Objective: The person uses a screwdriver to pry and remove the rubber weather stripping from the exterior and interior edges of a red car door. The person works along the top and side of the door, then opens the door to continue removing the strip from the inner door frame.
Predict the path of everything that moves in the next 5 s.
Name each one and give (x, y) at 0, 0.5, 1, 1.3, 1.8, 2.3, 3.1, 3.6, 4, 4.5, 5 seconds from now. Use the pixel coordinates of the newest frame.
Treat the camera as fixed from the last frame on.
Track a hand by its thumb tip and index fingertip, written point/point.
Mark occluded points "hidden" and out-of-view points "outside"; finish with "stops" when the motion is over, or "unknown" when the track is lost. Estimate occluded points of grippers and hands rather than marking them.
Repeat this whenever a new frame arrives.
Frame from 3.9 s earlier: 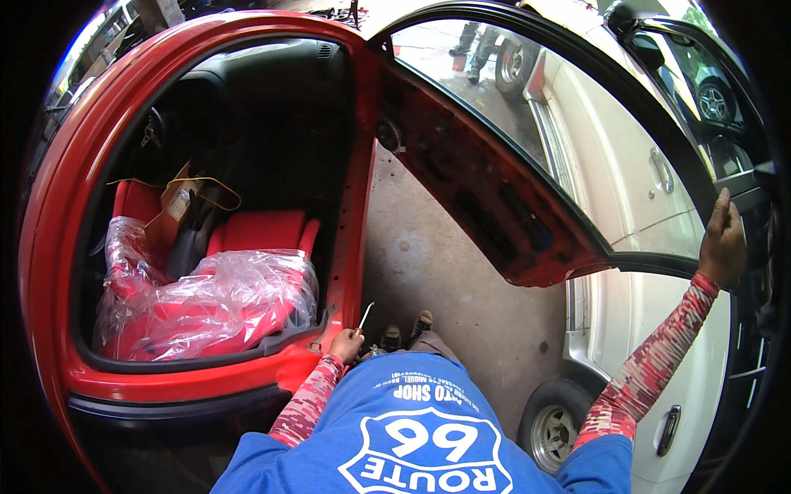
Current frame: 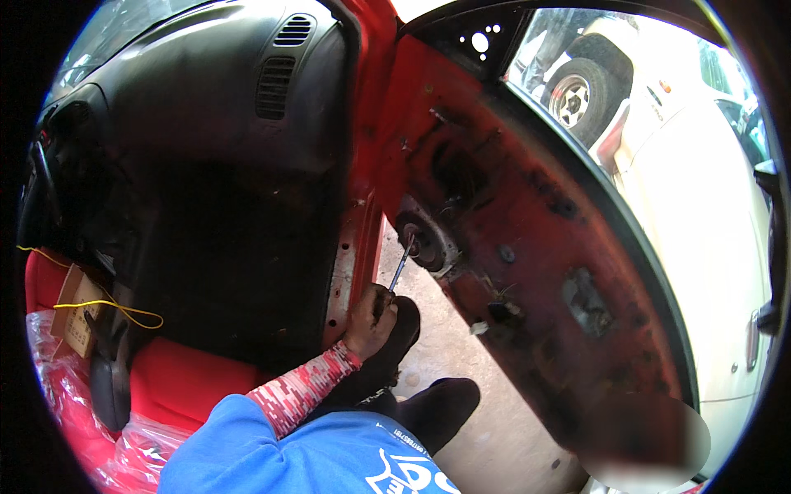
metal pry tool with amber handle: (394, 283) (394, 343) (406, 351) (395, 350) (378, 342) (405, 350) (436, 357) (460, 202) (486, 182) (493, 187) (498, 182)
left hand: (390, 306)/(386, 299) (381, 360)/(384, 359) (386, 374)/(403, 361) (377, 370)/(392, 358) (366, 361)/(379, 350) (388, 369)/(401, 357) (414, 371)/(428, 359) (433, 221)/(452, 190) (464, 189)/(483, 174) (479, 199)/(492, 176) (484, 210)/(493, 175)

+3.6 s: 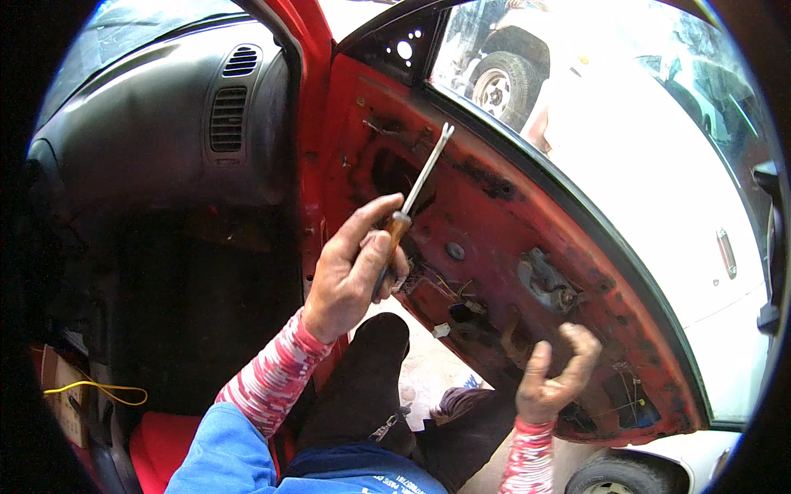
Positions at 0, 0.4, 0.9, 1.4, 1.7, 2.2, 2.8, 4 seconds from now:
metal pry tool with amber handle: (405, 212) (426, 189) (434, 193) (437, 186) (444, 191) (444, 193) (431, 188) (324, 56)
long black rubber weather strip: (599, 235) (599, 235) (599, 235) (599, 235) (599, 235) (604, 218) (601, 212) (677, 292)
left hand: (384, 235)/(396, 203) (407, 200)/(422, 183) (423, 207)/(430, 183) (429, 215)/(431, 182) (438, 215)/(438, 182) (438, 215)/(443, 185) (428, 210)/(432, 199) (329, 57)/(334, 37)
right hand: (544, 341)/(565, 326) (565, 210)/(579, 185) (559, 204)/(576, 185) (568, 203)/(585, 183) (573, 205)/(583, 179) (574, 204)/(582, 177) (577, 199)/(582, 174) (653, 299)/(682, 292)

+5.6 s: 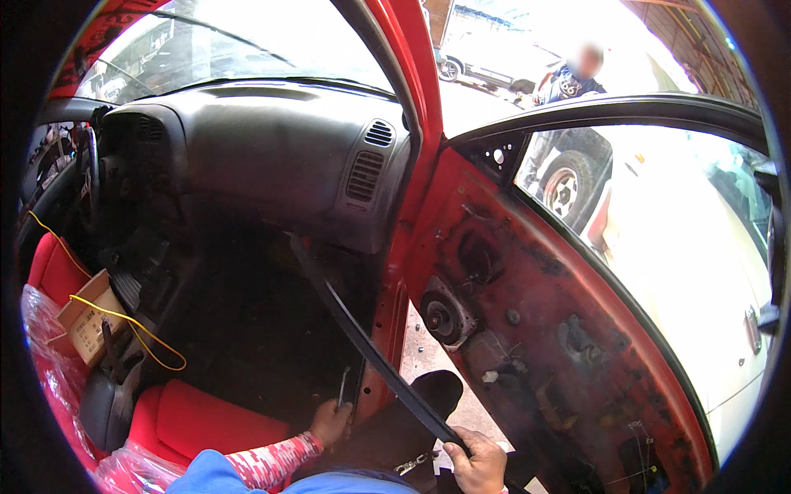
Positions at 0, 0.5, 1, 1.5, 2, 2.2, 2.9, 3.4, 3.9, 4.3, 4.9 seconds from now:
metal pry tool with amber handle: (340, 401) (361, 414) (349, 402) (311, 377) (291, 388) (315, 422) (317, 404) (342, 399) (341, 410) (339, 416) (341, 409)
long black rubber weather strip: (377, 362) (355, 378) (350, 374) (330, 366) (303, 345) (263, 371) (161, 451) (133, 375) stops
left hand: (350, 403)/(351, 416) (380, 413)/(383, 424) (372, 401)/(377, 414) (315, 356)/(324, 363) (269, 361)/(304, 368) (294, 381)/(324, 391) (328, 399)/(333, 405) (345, 398)/(343, 402) (347, 413)/(339, 414) (349, 423)/(342, 428) (351, 427)/(334, 419)
right hand: (451, 442)/(455, 427) (407, 427)/(410, 419) (402, 424)/(403, 417) outside/(489, 481) (474, 482)/(486, 474) (484, 493)/(493, 484) (236, 472)/(208, 431) (390, 429)/(384, 407) (609, 355)/(631, 327) (600, 337)/(625, 312) (601, 334)/(622, 313)

